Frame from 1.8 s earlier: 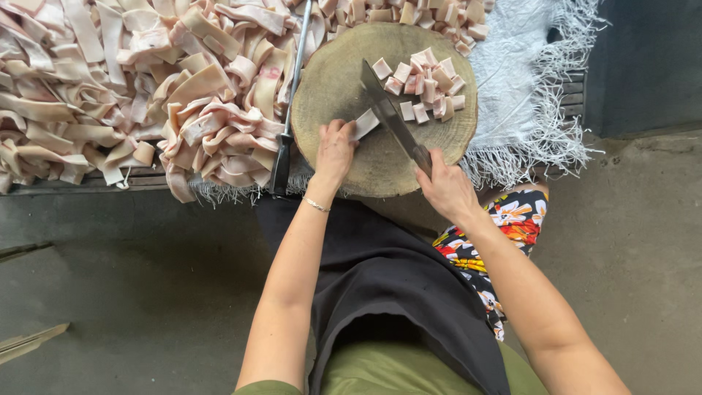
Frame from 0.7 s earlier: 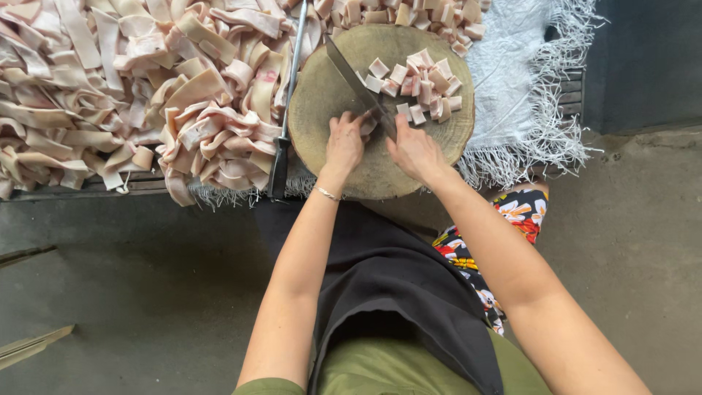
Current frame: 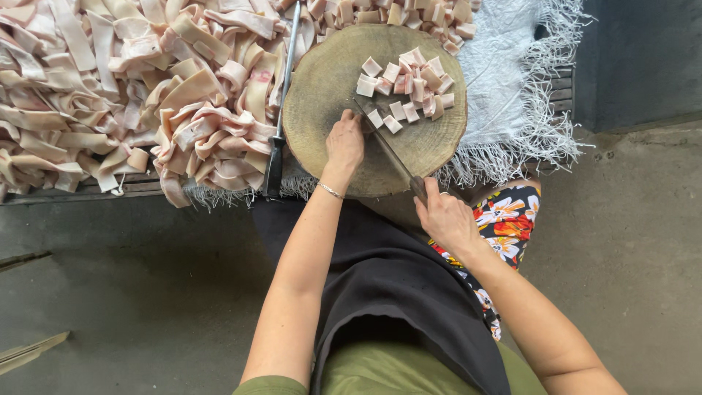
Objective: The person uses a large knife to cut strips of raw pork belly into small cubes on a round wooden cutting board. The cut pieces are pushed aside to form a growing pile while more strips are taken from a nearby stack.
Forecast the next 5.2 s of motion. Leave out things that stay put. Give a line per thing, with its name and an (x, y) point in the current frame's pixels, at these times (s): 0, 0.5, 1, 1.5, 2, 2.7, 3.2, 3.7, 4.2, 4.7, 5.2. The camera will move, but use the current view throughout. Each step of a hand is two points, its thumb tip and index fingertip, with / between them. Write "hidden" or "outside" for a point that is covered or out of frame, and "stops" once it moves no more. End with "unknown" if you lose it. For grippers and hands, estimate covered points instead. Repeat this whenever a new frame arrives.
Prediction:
large kitchen knife: (389, 151) (360, 105) (384, 127) (373, 151) (343, 103) (368, 145) (404, 117) stops
long pork belly strip: hidden hidden hidden hidden hidden hidden hidden (265, 73) (261, 68) (355, 119) (357, 122)
left hand: (359, 118)/(357, 122) (359, 128)/(364, 124) (353, 142)/(347, 124) (342, 124)/(345, 126) (346, 126)/(350, 121) (268, 94)/(267, 88) (282, 88)/(272, 87) (279, 81)/(271, 83) (256, 73)/(254, 78) (340, 124)/(332, 113) (374, 127)/(367, 100)
right hand: (416, 200)/(427, 182) (391, 155)/(400, 138) (409, 179)/(419, 162) (406, 199)/(416, 178) (375, 154)/(384, 136) (397, 190)/(406, 171) (427, 167)/(439, 154) (425, 162)/(438, 149) (425, 163)/(438, 150) (426, 163)/(440, 148) (422, 172)/(435, 159)

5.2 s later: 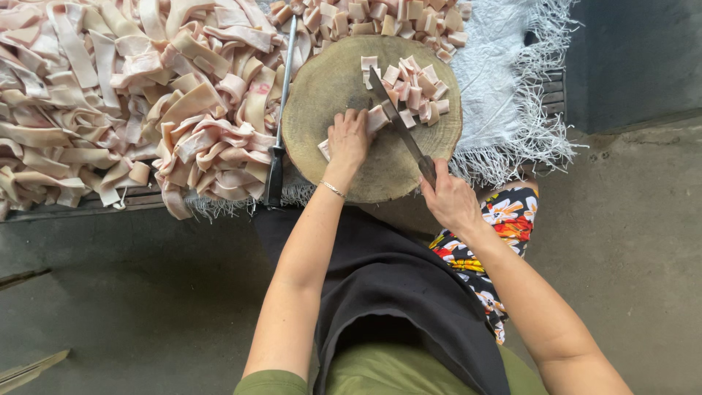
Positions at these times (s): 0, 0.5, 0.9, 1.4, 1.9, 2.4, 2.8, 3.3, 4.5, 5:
large kitchen knife: (399, 123) (390, 137) (363, 89) (391, 125) (386, 142) (374, 123) (359, 92) (378, 147) (367, 139) (394, 141)
long pork belly strip: (355, 131) (349, 134) (347, 137) stops
left hand: (372, 135)/(364, 109) (368, 122)/(370, 118) (372, 130)/(370, 120) (362, 128)/(368, 116) (367, 137)/(362, 120) (358, 130)/(360, 126) (367, 145)/(360, 118) (356, 136)/(353, 128) (349, 138)/(349, 126) (348, 156)/(339, 132)
right hand: (421, 178)/(433, 165) (414, 187)/(425, 171) (391, 143)/(403, 123) (414, 176)/(428, 161) (412, 193)/(423, 177) (402, 173)/(413, 155) (386, 144)/(399, 123) (406, 195)/(417, 179) (399, 189)/(410, 168) (420, 182)/(431, 170)

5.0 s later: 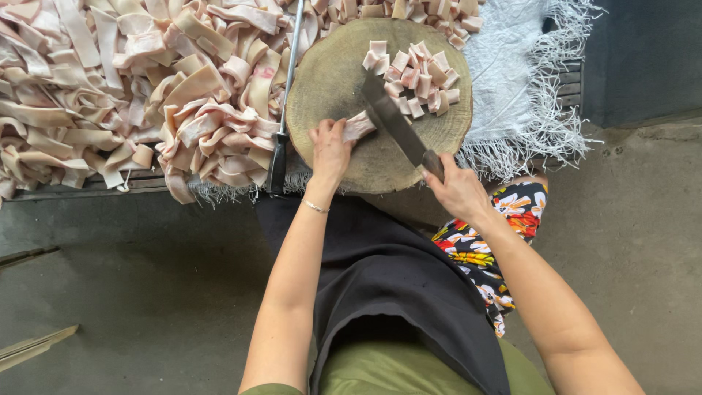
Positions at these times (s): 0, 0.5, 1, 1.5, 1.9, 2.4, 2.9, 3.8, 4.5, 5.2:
large kitchen knife: (400, 129) (397, 137) (388, 118) (364, 85) (400, 120) (388, 141) (356, 89) (393, 112) (395, 141) (378, 105)
long pork belly strip: (353, 128) (365, 118) (363, 119) (364, 117) (366, 118) (358, 125) (360, 120) (366, 108) (364, 130) (365, 126)
left hand: (353, 144)/(345, 118) (373, 121)/(368, 105) (366, 116)/(367, 115) (369, 120)/(369, 112) (367, 139)/(353, 97) (359, 116)/(360, 114) (365, 128)/(365, 112) (365, 136)/(347, 99) (357, 143)/(359, 124) (361, 140)/(351, 111)
right hand: (426, 172)/(437, 160) (424, 188)/(437, 171) (418, 170)/(430, 154) (394, 134)/(407, 117) (427, 169)/(439, 154) (416, 191)/(430, 173) (387, 144)/(400, 124) (417, 165)/(432, 153) (423, 192)/(434, 177) (404, 154)/(417, 138)

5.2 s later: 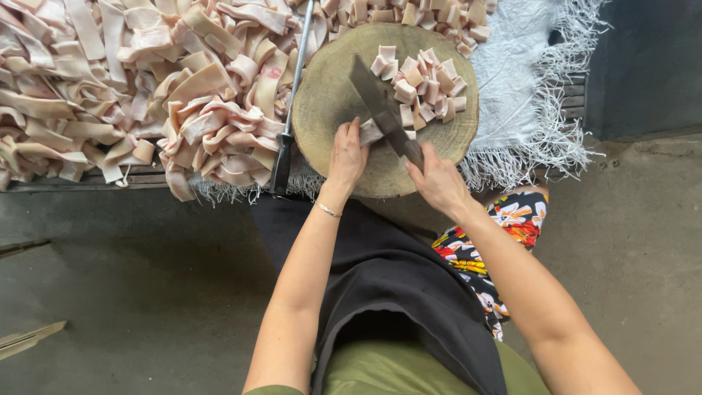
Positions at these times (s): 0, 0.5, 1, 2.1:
large kitchen knife: (384, 112) (371, 83) (363, 113) (451, 81)
small heap of pork cubes: (424, 86) (424, 86) (424, 86) (419, 53)
left hand: (365, 146)/(356, 116) (361, 151)/(344, 119) (361, 138)/(366, 118) (430, 94)/(399, 54)
right hand: (408, 162)/(422, 146) (407, 170)/(422, 150) (390, 166)/(404, 146) (433, 140)/(449, 132)

